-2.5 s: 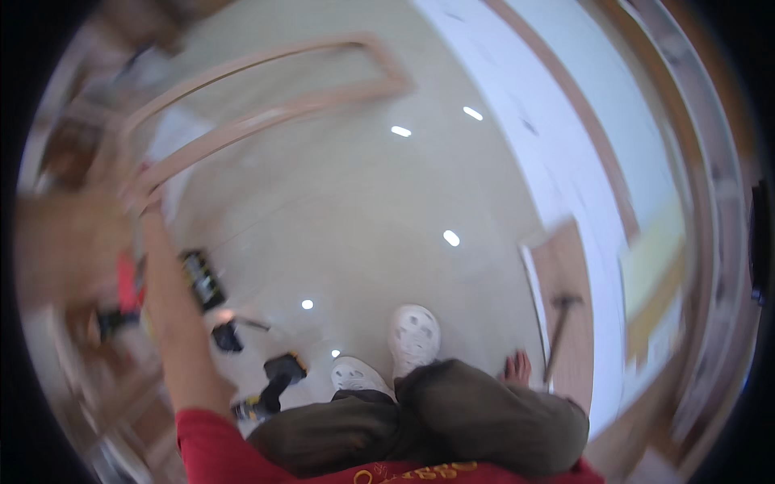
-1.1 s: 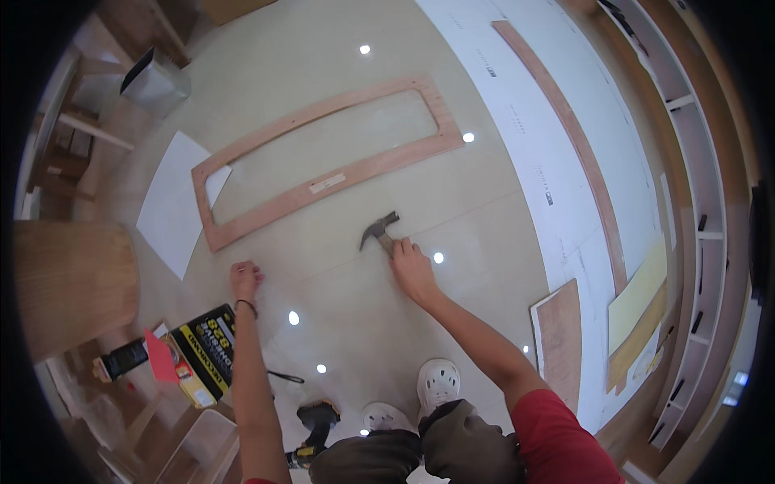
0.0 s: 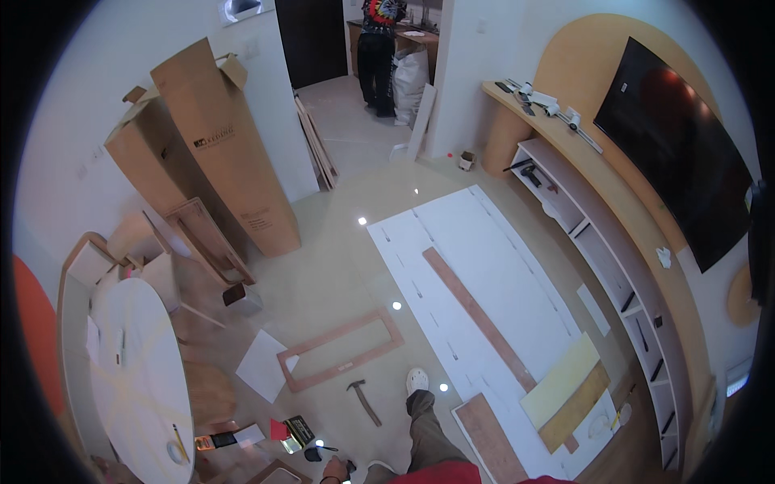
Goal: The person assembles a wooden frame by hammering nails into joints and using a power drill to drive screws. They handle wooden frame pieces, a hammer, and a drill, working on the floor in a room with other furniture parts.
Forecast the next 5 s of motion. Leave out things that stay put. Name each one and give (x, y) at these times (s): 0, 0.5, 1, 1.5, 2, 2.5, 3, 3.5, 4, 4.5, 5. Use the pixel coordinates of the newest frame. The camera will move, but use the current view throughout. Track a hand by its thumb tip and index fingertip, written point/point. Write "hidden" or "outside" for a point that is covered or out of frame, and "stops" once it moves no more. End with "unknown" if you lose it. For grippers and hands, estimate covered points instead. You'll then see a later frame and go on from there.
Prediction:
left hand: (346, 459)/(340, 462) (337, 391)/(331, 398) (310, 286)/(301, 284) (331, 157)/(328, 155) (333, 139)/(327, 138) (323, 106)/(319, 107) (309, 93)/(305, 92) (312, 78)/(310, 78) (314, 66)/(315, 65) (327, 74)/(329, 75) (353, 75)/(355, 77)
right hand: (478, 474)/(482, 469) (481, 353)/(482, 349) (415, 265)/(417, 266) (408, 223)/(413, 227) (395, 97)/(396, 98) (345, 71)/(346, 74) (326, 64)/(327, 67) (332, 54)/(333, 57) (327, 50)/(329, 53) (311, 90)/(311, 94) (313, 97)/(314, 101)

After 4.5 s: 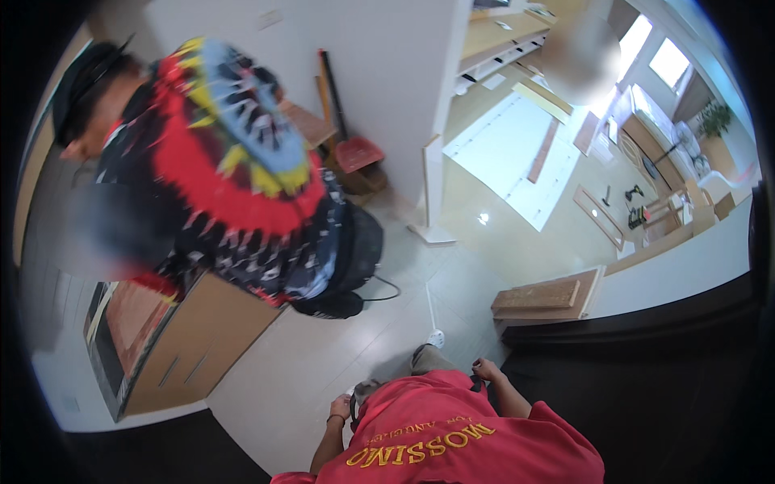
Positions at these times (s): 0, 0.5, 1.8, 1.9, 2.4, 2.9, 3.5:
left hand: (355, 400)/(351, 396) (449, 283)/(445, 280) (518, 187)/(523, 189) (523, 190)/(525, 191) (560, 167)/(561, 166) (618, 129)/(620, 128) (636, 145)/(633, 145)
right hand: (473, 369)/(476, 366) (510, 333)/(510, 330) (589, 229)/(588, 232) (599, 221)/(597, 223) (616, 215)/(615, 219) (613, 196)/(611, 201) (628, 173)/(626, 175)

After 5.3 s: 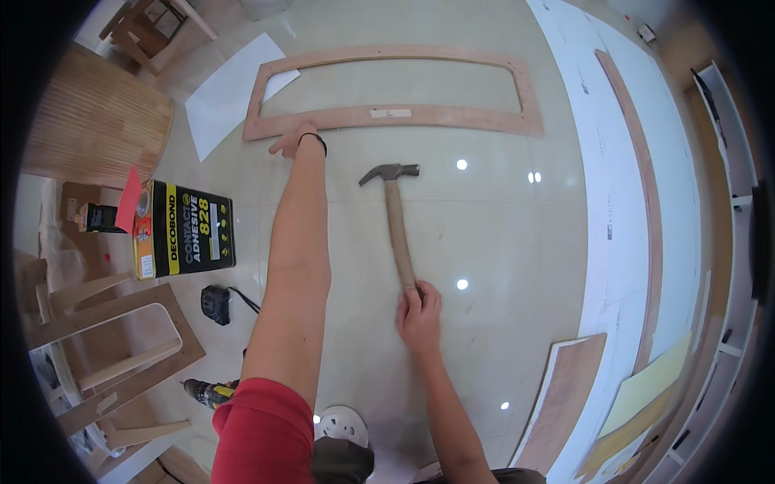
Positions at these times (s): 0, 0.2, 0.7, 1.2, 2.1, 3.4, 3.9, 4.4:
rectangular plywood frame: (394, 87) (396, 83) (401, 59) (403, 20) (724, 372) (442, 471) outside outside
claw hammer with wooden handle: (397, 230) (396, 223) (395, 222) (416, 261) hidden outside outside outside
left hand: (300, 123)/(275, 148) (301, 124)/(280, 146) (288, 78)/(293, 72) outside outside outside outside unknown
right hand: (400, 299)/(409, 283) (403, 294)/(412, 270) (400, 287)/(411, 265) (426, 307)/(442, 293) unknown

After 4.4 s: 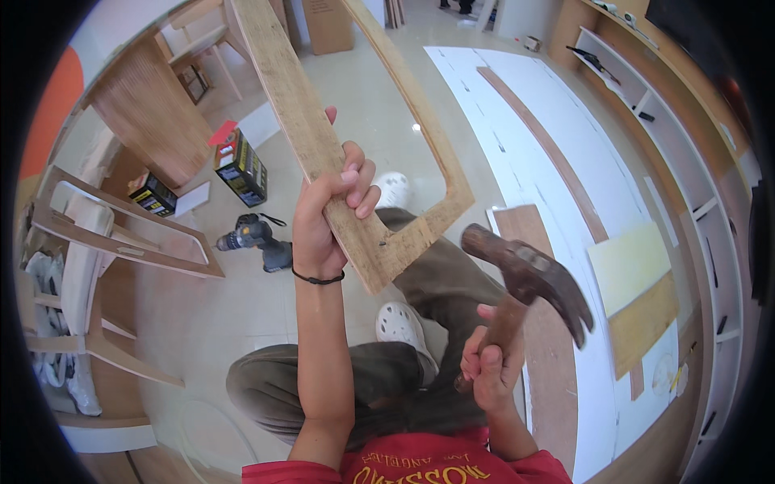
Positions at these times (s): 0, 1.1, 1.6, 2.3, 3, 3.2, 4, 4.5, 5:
rectangular plywood frame: (354, 109) (287, 98) (292, 114) (285, 112) (315, 110) (304, 106) (292, 106) (282, 114) (293, 114)
claw hammer with wooden handle: (509, 312) (462, 305) (403, 274) (503, 344) (477, 294) (552, 342) (545, 325) (548, 356) (557, 339)
small dark nail: (384, 242) (350, 230) (346, 239) (341, 252) (366, 248) (358, 251) (361, 259) (364, 254) hidden
left hand: (346, 172)/(344, 115) (270, 141)/(281, 85) (254, 157)/(267, 104) (255, 167)/(266, 100) (282, 166)/(299, 107) (281, 167)/(296, 106) (291, 183)/(300, 109) (281, 177)/(288, 108) (280, 174)/(294, 108)
right hand: (486, 352)/(480, 313) (458, 341)/(437, 291) (418, 321)/(413, 289) (486, 367)/(465, 307) (484, 337)/(461, 295) (548, 373)/(512, 316) (534, 351)/(490, 299) (466, 378)/(472, 325) (554, 374)/(532, 303)

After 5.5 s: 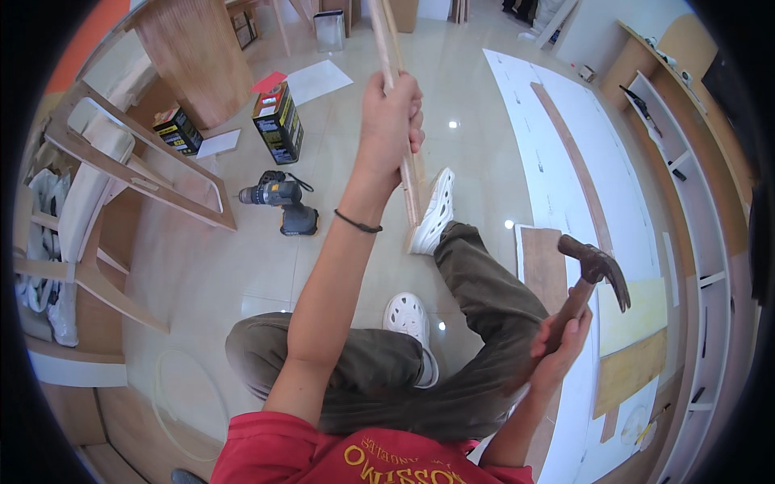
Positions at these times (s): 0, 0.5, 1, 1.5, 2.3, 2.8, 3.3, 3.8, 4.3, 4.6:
rectangular plywood frame: (397, 103) (419, 84) (426, 137) (435, 191) (446, 220) (449, 221) (450, 223) (454, 224) (449, 213) (445, 211)
claw hammer with wooden handle: (573, 305) (513, 334) (483, 346) hidden hidden hidden hidden hidden hidden hidden
left hand: (414, 86)/(416, 82) (446, 80)/(432, 105) (456, 85)/(463, 99) (496, 173)/(464, 181) (474, 301)/(483, 290) (482, 295)/(479, 289) (421, 271)/(418, 250) (494, 326)/(492, 298) (492, 312)/(496, 296) (496, 302)/(496, 292)
right hand: (580, 314)/(570, 293) (492, 342)/(501, 332) (473, 341)/(484, 332) (522, 245)/(507, 240) (477, 214)/(464, 217) (478, 218)/(468, 220) (483, 219)/(474, 223) stops

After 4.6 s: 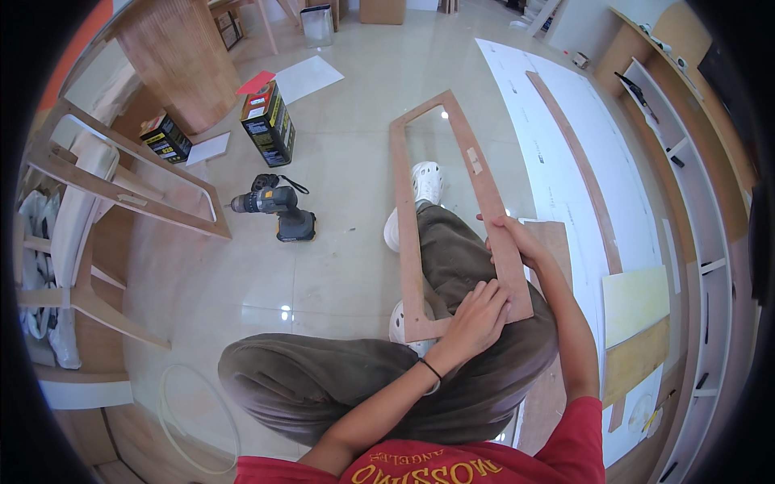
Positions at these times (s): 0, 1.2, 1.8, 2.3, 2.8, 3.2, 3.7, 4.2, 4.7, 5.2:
rectangular plywood frame: (451, 212) (452, 213) (433, 192) (470, 190) (484, 195) (496, 212) (507, 145) (473, 36) (448, 11) (386, 8)
claw hammer with wooden handle: hidden hidden (534, 353) (534, 353) (534, 353) (534, 353) (534, 353) (527, 347) (521, 343) (517, 339)
left hand: (509, 306)/(508, 296) (349, 236)/(353, 229) (393, 144)/(392, 147) (466, 219)/(458, 213) (504, 230)/(494, 223) (532, 231)/(505, 222) (515, 153)/(488, 134) outside outside outside
right hand: (496, 220)/(479, 220) (490, 231)/(498, 220) (478, 193)/(474, 176) (492, 208)/(493, 202) (498, 218)/(498, 212) (554, 219)/(552, 210) (512, 375)/(514, 373) (481, 394)/(488, 390) (477, 396)/(487, 393) (474, 405)/(484, 402)

